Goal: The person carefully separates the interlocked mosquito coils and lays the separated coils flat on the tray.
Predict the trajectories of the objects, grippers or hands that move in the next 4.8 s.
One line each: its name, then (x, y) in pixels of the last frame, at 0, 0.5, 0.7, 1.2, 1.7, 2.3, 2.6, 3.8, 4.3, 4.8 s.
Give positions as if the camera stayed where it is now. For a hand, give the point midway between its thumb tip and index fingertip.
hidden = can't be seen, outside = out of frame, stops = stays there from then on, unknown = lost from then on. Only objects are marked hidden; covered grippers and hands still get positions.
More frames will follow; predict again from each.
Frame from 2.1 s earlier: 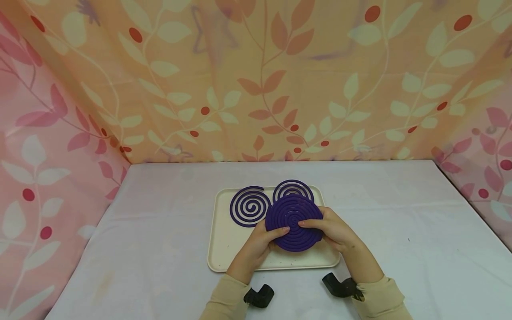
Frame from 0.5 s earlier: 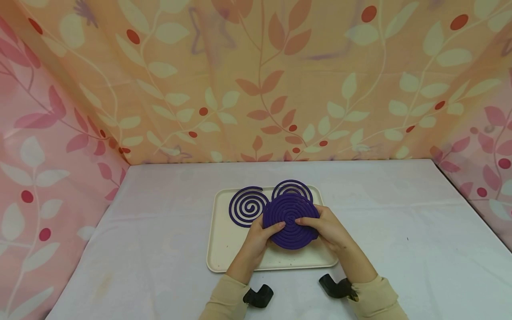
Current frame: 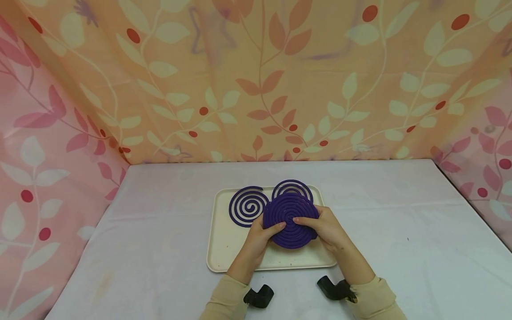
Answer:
purple interlocked double mosquito coil: (291, 221) (290, 223) (289, 224) (284, 222) (283, 221) (285, 221) (286, 220) (287, 219) (286, 220) (286, 211)
right hand: (294, 217) (292, 217) (291, 217) (289, 219) (290, 220) (291, 217) (292, 216) (295, 214) (294, 215) (302, 204)

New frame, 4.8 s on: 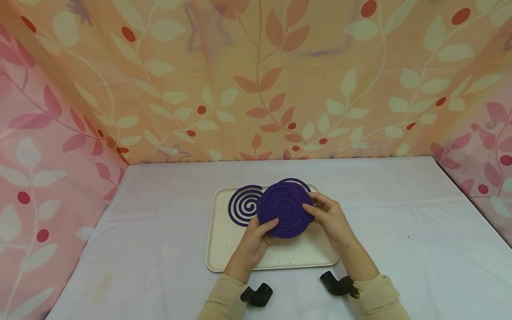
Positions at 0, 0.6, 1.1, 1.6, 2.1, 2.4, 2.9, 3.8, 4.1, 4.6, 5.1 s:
left hand: (279, 217) (275, 212) (272, 208) (274, 209) (272, 214) (274, 216) (278, 219) (276, 213) stops
right hand: (302, 203) (310, 199) (311, 199) (315, 199) (315, 200) (316, 200) (317, 201) (311, 202) (310, 203) stops

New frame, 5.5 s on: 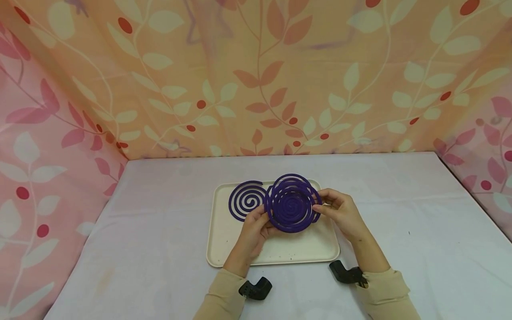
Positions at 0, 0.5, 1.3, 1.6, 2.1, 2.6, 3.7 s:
left hand: (276, 210) (278, 215) (282, 217) (283, 218) (279, 213) (278, 213) (272, 208)

